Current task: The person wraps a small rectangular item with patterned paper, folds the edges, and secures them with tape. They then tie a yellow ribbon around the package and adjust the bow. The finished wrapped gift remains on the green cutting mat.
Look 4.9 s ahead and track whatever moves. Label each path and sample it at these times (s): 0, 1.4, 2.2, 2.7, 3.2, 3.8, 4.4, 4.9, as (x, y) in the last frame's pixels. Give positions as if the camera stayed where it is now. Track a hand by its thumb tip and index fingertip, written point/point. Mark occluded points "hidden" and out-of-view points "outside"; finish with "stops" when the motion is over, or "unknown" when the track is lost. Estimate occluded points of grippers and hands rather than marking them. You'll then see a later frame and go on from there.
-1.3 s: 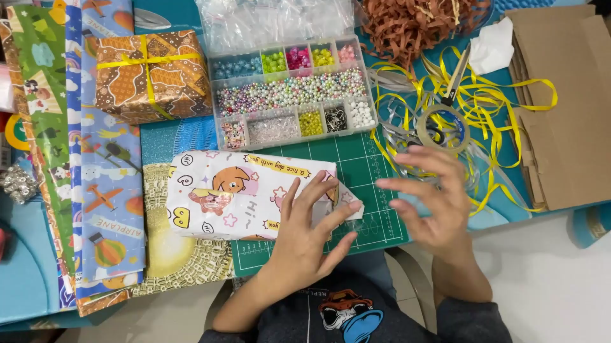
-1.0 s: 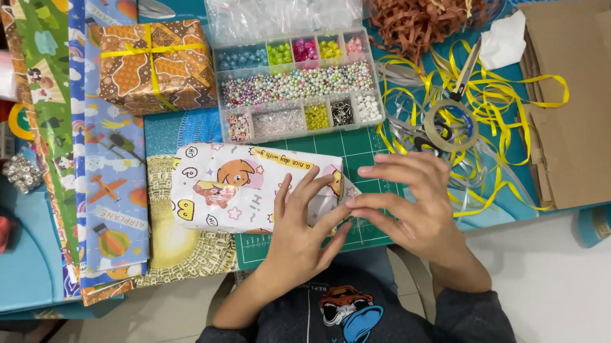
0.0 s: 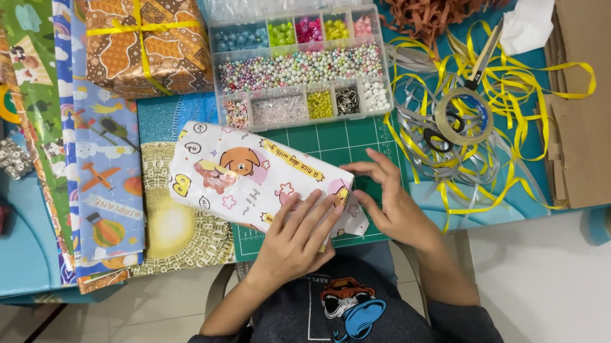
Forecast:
left hand: (330, 234)/(344, 207) (353, 247)/(329, 202) (329, 223)/(327, 203) (331, 221)/(331, 203) (328, 225)/(330, 204) (326, 226)/(329, 206) (327, 224)/(329, 206) (328, 225)/(324, 209)
right hand: (356, 191)/(367, 151) (365, 234)/(367, 234) (340, 223)/(353, 224) (332, 212)/(342, 200) (370, 229)/(361, 216) (341, 227)/(346, 221) (335, 221)/(340, 215) (360, 216)/(332, 206)

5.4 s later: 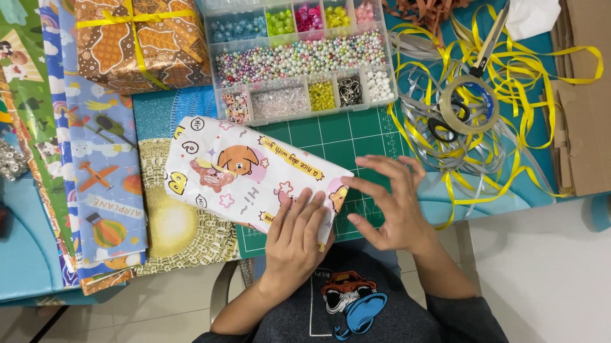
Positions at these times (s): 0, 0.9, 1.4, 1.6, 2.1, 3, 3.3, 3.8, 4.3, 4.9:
box wrapped in white cartoon paper: (265, 182) (262, 182) (260, 181) (258, 185) (282, 203) (302, 198) (296, 189) (291, 189) (285, 190) (285, 189)
left hand: (330, 221)/(324, 207) (341, 247)/(308, 226) (322, 249)/(282, 209) (322, 251)/(276, 215) (311, 296)/(291, 257) (262, 270)/(215, 180) (256, 276)/(223, 183) (352, 239)/(335, 158) (350, 237)/(338, 172) (335, 223)/(336, 186)
right hand: (351, 214)/(344, 179) (346, 211)/(340, 165) (331, 207)/(340, 152) (347, 193)/(336, 163) (341, 221)/(342, 199) (422, 192)/(429, 167) (413, 189)/(415, 162) (372, 170)/(399, 152) (357, 170)/(376, 152) (343, 174)/(369, 148)

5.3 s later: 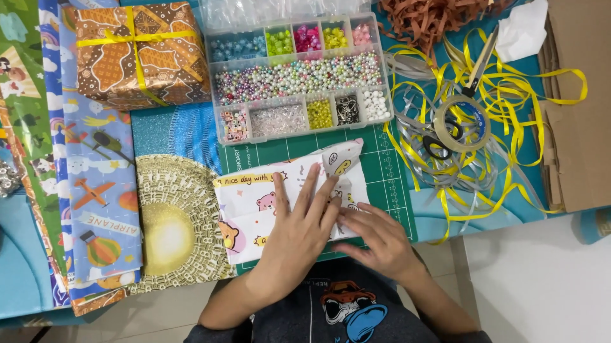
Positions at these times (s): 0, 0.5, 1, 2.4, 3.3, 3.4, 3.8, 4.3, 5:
left hand: (326, 223)/(337, 197) (342, 239)/(338, 222) (339, 242)/(339, 225) (352, 244)/(337, 219) (343, 247)/(340, 213) (339, 235)/(341, 217) (334, 237)/(342, 234) (341, 236)/(343, 237) (348, 237)/(339, 239)
right hand: (331, 250)/(340, 219) (369, 231)/(367, 228) (360, 237)/(362, 231) (375, 131)/(374, 127) (348, 246)/(345, 227) (354, 238)/(347, 230) (352, 244)/(352, 227) (350, 244)/(353, 236) (354, 230)/(358, 231)

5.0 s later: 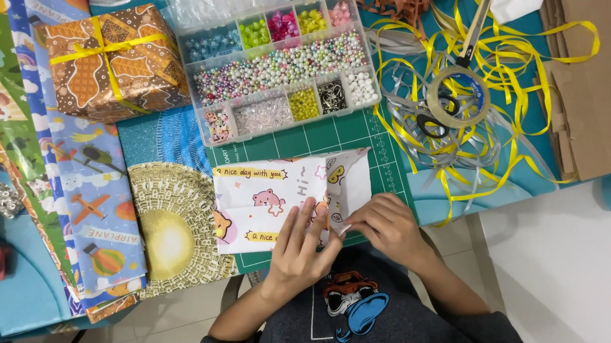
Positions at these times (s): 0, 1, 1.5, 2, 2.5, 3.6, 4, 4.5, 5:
left hand: (340, 231)/(332, 233) (330, 226)/(329, 203) (315, 243)/(329, 220) (321, 235)/(327, 213) (321, 232)/(325, 213) (319, 234)/(327, 211) (320, 226)/(327, 210) stops
right hand: (348, 222)/(352, 223) (335, 204)/(345, 207) (329, 228)/(344, 217) (338, 210)/(343, 211) (334, 241)/(353, 205) (330, 254)/(327, 235) (341, 249)/(335, 220) (346, 244)/(344, 207) (332, 268)/(328, 234)

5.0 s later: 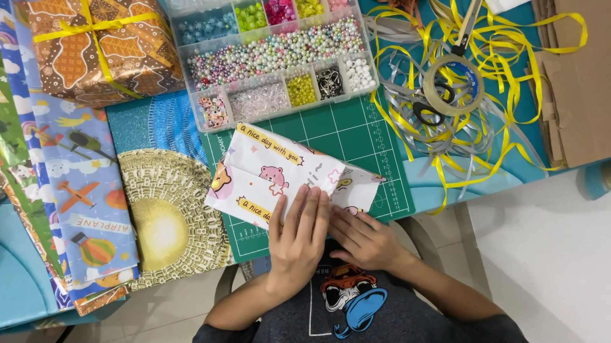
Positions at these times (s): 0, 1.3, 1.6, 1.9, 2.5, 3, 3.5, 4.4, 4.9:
left hand: (321, 211)/(325, 194) (325, 193)/(348, 173) (321, 191)/(325, 175) (325, 193)/(325, 176) (329, 203)/(325, 178) (324, 196)/(323, 177) (323, 201)/(323, 178) (323, 196)/(323, 178) (325, 192)/(323, 177)
right hand: (328, 255)/(324, 221) (354, 191)/(358, 192) (352, 189)/(351, 193) (336, 193)/(343, 200) (331, 209)/(331, 202) (349, 207)/(343, 187) (333, 216)/(330, 194) (344, 206)/(359, 189) (358, 215)/(358, 187)

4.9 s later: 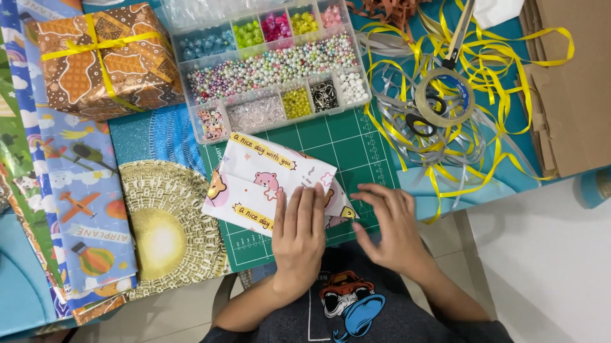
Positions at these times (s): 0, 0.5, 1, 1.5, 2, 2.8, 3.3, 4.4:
left hand: (320, 202)/(318, 187) (319, 203)/(318, 185) (316, 204)/(316, 188) (317, 205)/(319, 186) (318, 210)/(319, 187) (305, 229)/(286, 221) (295, 227)/(294, 219) (312, 222)/(301, 215)
right hand: (353, 224)/(353, 196) (356, 229)/(348, 203) (357, 215)/(361, 205) (364, 222)/(370, 223) (354, 242)/(349, 214) (333, 243)/(333, 244) (337, 248)/(345, 249) (333, 209)/(338, 177)

